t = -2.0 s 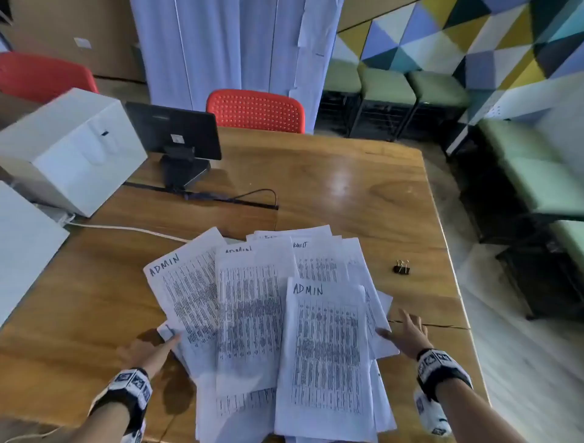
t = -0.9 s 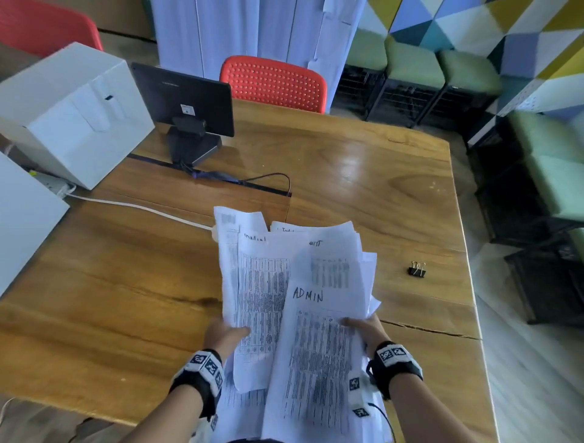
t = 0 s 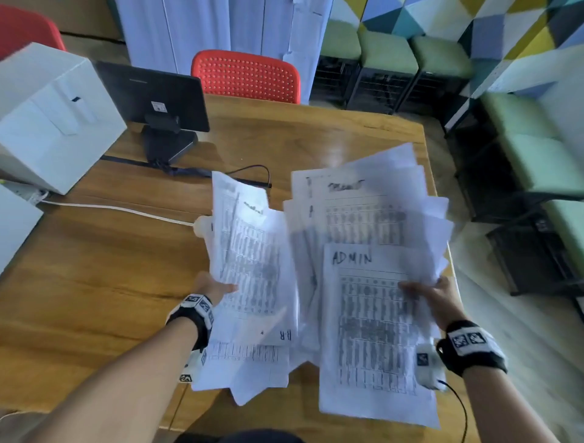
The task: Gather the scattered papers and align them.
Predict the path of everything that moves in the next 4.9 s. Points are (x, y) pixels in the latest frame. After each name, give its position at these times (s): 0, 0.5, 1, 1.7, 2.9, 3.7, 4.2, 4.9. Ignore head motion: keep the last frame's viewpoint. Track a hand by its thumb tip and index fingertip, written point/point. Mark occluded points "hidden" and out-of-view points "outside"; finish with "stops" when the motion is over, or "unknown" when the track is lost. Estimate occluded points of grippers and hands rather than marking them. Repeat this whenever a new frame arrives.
stack of printed papers: (328, 297) (284, 306) (279, 290) (372, 149) (354, 183) (346, 176) (344, 200) (321, 218)
left hand: (241, 286)/(214, 284) (232, 256)/(236, 278) (247, 295)/(234, 291) (308, 200)/(298, 218) (296, 222)/(287, 206) (300, 207)/(290, 191) (300, 208)/(293, 199) (298, 204)/(285, 206)
right hand: (400, 286)/(409, 289) (311, 287)/(325, 290) (314, 295)/(324, 286) (366, 222)/(377, 212) (372, 244)/(380, 232) (366, 224)/(373, 220) (416, 185)/(472, 120) (376, 218)/(396, 161)

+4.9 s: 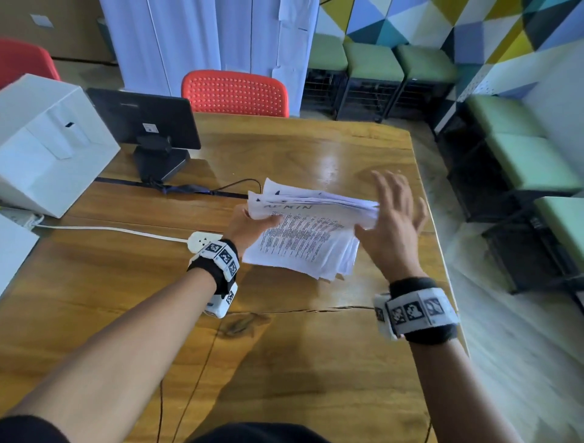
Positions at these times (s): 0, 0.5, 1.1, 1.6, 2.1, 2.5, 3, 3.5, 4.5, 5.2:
stack of printed papers: (308, 230) (298, 226) (317, 240) (306, 246) (306, 277) (306, 263) (304, 249) (305, 254) (329, 241) (320, 223)
left hand: (286, 217)/(274, 220) (276, 220)/(268, 209) (289, 235)/(279, 223) (271, 233)/(260, 213) (272, 243)/(267, 242) (254, 240)/(252, 232) (266, 254)/(258, 240) (248, 257)/(252, 244) (312, 211)/(307, 206) (293, 203)/(289, 194)
right hand: (361, 228)/(376, 172) (337, 220)/(343, 220) (347, 254)/(348, 243) (341, 240)/(346, 233) (347, 265)/(359, 262) (357, 288)/(358, 271) (354, 276)/(358, 267) (356, 274)/(359, 266) (377, 220)/(385, 208) (359, 213)/(359, 197)

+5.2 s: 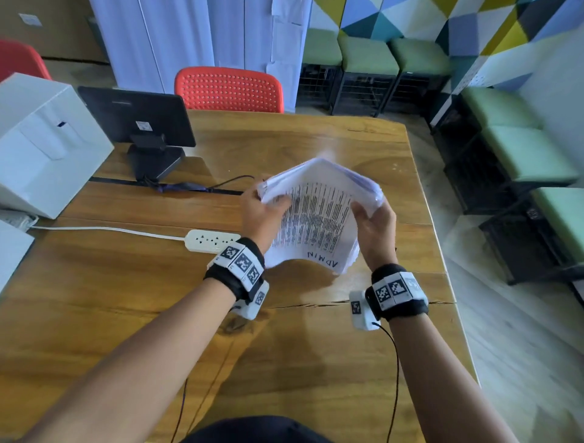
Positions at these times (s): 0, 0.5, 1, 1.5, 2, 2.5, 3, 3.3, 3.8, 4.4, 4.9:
stack of printed papers: (317, 216) (313, 227) (318, 246) (306, 259) (310, 224) (298, 241) (322, 226) (339, 233) (334, 237) (334, 238) (328, 234)
left hand: (289, 198)/(284, 188) (281, 212)/(267, 189) (276, 215)/(257, 181) (279, 228)/(273, 222) (263, 215)/(253, 217) (248, 251)/(245, 235) (262, 225)/(231, 191) (322, 204)/(316, 201) (312, 218)/(302, 198) (301, 226)/(310, 210) (298, 217)/(291, 202)
right hand: (355, 206)/(355, 190) (355, 231)/(351, 211) (352, 218)/(354, 210) (362, 254)/(365, 248) (361, 247)/(363, 249) (351, 264)/(350, 260) (371, 205)/(360, 196) (355, 188)/(333, 181) (375, 228)/(379, 216) (374, 240)/(371, 228) (371, 234)/(373, 216)

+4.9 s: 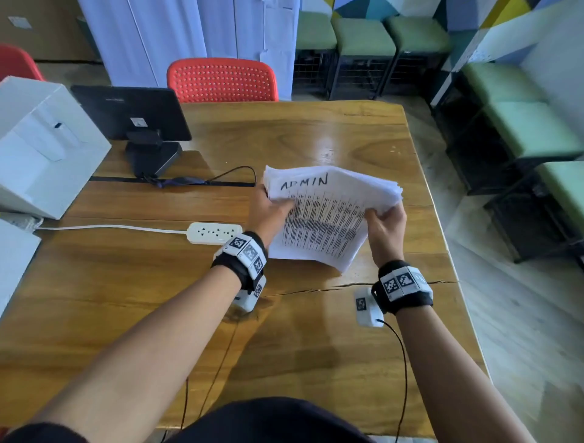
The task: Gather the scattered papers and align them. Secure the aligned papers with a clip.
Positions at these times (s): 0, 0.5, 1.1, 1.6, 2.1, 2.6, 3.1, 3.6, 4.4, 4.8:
stack of printed papers: (326, 217) (322, 216) (309, 309) (309, 309) (309, 309) (309, 307) (308, 309) (306, 310) (305, 305) (305, 300)
black binder clip: (390, 230) (390, 230) (390, 230) (386, 229) (360, 251) (359, 248) (324, 239) (309, 240) (310, 238) (309, 233)
left hand: (295, 202)/(287, 188) (292, 209)/(291, 208) (284, 281)/(277, 263) (285, 277)/(279, 260) (283, 259)/(273, 252) (290, 252)/(291, 242) (297, 249)/(302, 245) (293, 247)/(302, 246) (295, 244)/(301, 240) (299, 240)/(280, 238)
right hand: (368, 215)/(369, 197) (358, 225)/(358, 208) (336, 292)/(337, 281) (395, 235)/(390, 221) (367, 250)/(366, 252) (362, 257)/(363, 251) (326, 246)/(331, 240) (322, 252)/(323, 250) (312, 241)/(306, 227) (320, 238)/(318, 240)

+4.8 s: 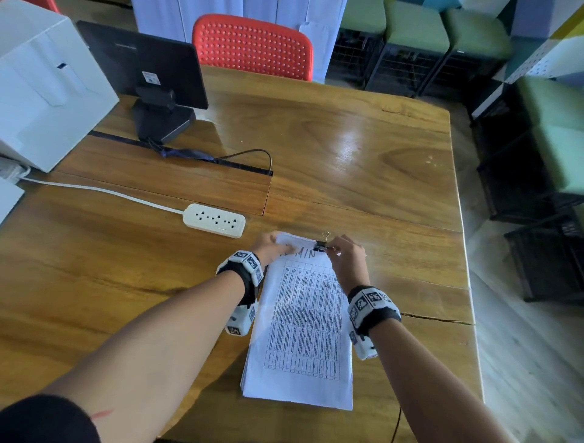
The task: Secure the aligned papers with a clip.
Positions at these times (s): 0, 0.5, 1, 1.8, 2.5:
stack of printed papers: (301, 317) (301, 314) (297, 309) (293, 299) (372, 255)
black binder clip: (321, 247) (316, 240) (322, 239) (325, 234) (381, 188)
left hand: (307, 248)/(286, 239) (292, 238)/(281, 246) (301, 236)/(277, 244) (292, 238)/(294, 230) (331, 257)/(330, 246)
right hand: (331, 251)/(328, 252) (322, 287)/(316, 257) (312, 259)/(316, 227) (347, 254)/(351, 237) (395, 260)/(402, 254)

